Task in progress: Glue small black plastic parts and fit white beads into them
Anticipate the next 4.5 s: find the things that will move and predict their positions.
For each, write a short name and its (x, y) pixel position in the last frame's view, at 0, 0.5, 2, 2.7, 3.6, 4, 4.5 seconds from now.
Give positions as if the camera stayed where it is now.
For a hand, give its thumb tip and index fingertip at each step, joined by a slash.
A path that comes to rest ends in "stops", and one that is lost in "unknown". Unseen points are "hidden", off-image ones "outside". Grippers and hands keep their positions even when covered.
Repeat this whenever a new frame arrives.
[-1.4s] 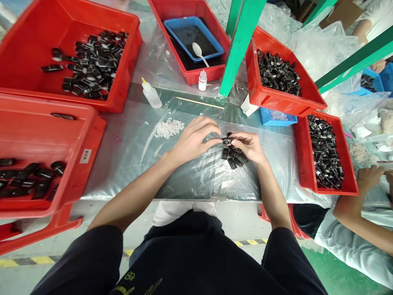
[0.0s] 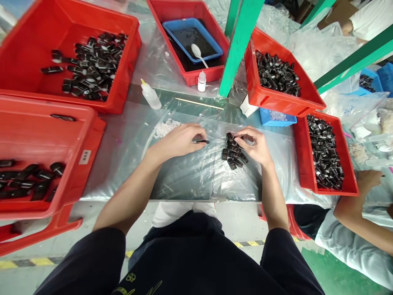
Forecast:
small black plastic part: (202, 142) (223, 138) (225, 136) (226, 136) (225, 142) (226, 141) hidden
left hand: (205, 143)/(202, 143) (216, 136)/(215, 135) (220, 135)/(218, 135) (218, 133)/(218, 134) (221, 140)/(218, 141) (222, 142)/(222, 141) (227, 162)/(234, 145)
right hand: (233, 138)/(233, 138) (221, 141)/(221, 144) (224, 140)/(220, 137) (226, 139)/(222, 137) (227, 143)/(221, 146) (228, 142)/(222, 143) (233, 139)/(227, 137)

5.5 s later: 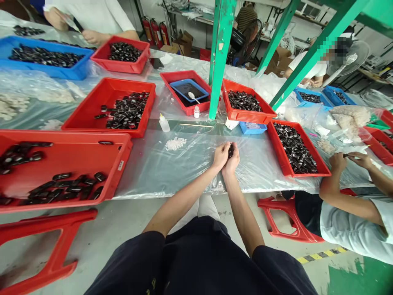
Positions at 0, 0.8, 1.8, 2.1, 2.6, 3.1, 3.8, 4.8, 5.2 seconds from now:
small bunch of black plastic parts: (231, 151) (183, 143) hidden hidden hidden hidden hidden hidden hidden
small black plastic part: hidden hidden (195, 153) (195, 153) (190, 155) (184, 158) hidden hidden hidden
left hand: (229, 142)/(234, 147) (180, 130)/(184, 131) (108, 177)/(116, 169) (157, 179)/(158, 173) (157, 177)/(160, 171) (158, 178)/(161, 173) (154, 177)/(157, 174) (210, 152)/(215, 149) (209, 149)/(213, 148)
right hand: (235, 148)/(232, 142) (190, 134)/(187, 127) (199, 157)/(196, 154) (201, 155)/(198, 152) (158, 156)/(158, 157) (186, 159)/(184, 159) (204, 114)/(205, 118) (234, 106)/(243, 99) (242, 107)/(244, 98)

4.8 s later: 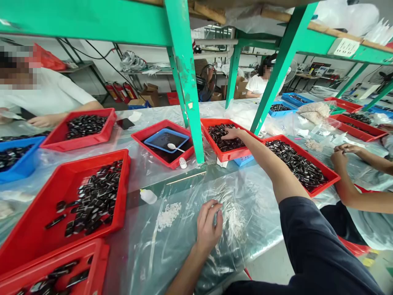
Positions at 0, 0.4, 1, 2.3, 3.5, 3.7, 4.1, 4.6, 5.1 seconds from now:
large handful of black plastic parts: hidden (231, 133) (227, 113) (215, 188) (219, 181) stops
small black plastic part: hidden hidden hidden hidden hidden hidden (206, 196) (211, 202) (211, 212)
left hand: (217, 211)/(223, 206) (215, 207)/(220, 205) (209, 201)/(214, 199) (192, 193)/(198, 191) (204, 187)/(206, 184) (200, 189)/(203, 186) (189, 190)/(191, 187) (152, 191)/(152, 186) (160, 193)/(152, 190)
right hand: (220, 140)/(225, 129) (228, 138)/(226, 129) (224, 123)/(226, 117) (223, 207)/(220, 184) (237, 206)/(237, 206) (217, 196)/(217, 194) (207, 196)/(205, 196) (209, 203)/(209, 204) (206, 216)/(212, 217)

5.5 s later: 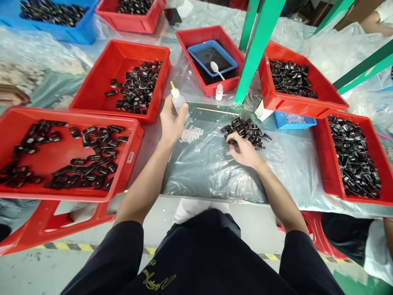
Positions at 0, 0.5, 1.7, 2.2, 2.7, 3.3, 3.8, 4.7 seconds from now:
clear glue bottle with yellow nozzle: (177, 100) (200, 118) (194, 120) (194, 116) (197, 115) (197, 116) (200, 119) (183, 107)
small black plastic part: (233, 143) (231, 135) (227, 137) (228, 136) (231, 134) stops
left hand: (187, 104)/(183, 96) (206, 119)/(202, 117) (200, 112)/(201, 122) (197, 109)/(200, 119) (194, 110)/(201, 114) (198, 112)/(203, 116) (202, 116)/(206, 118) (192, 109)/(178, 105)
right hand: (229, 148)/(226, 143) (234, 134)/(233, 131) (226, 140)/(226, 137) (227, 139)/(227, 137) (236, 133)/(237, 132) stops

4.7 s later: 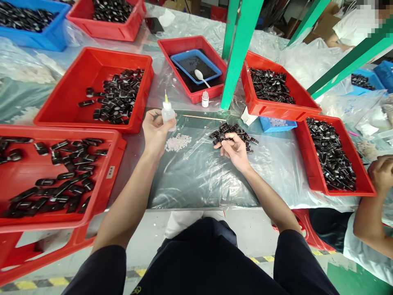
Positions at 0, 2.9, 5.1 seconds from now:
clear glue bottle with yellow nozzle: (168, 115) (159, 118) (159, 118)
right hand: (222, 140)/(225, 139) (364, 147)/(384, 142) (359, 142)/(363, 141)

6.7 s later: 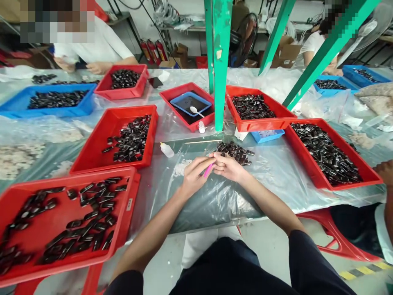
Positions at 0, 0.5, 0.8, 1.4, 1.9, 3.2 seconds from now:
pink-handled needle tool: (209, 170) (178, 154) (180, 154) (183, 153) (185, 154) (187, 155)
small black plastic part: (271, 151) (220, 158) (215, 159) (211, 162) stops
left hand: (212, 165)/(216, 160) (187, 152)/(190, 153) (186, 151)/(191, 153) (188, 151)/(192, 155) (191, 152)/(194, 155) (194, 154)/(198, 157)
right hand: (213, 153)/(212, 158) (212, 161)/(217, 161) (212, 160)/(211, 160) (209, 161)/(211, 160) stops

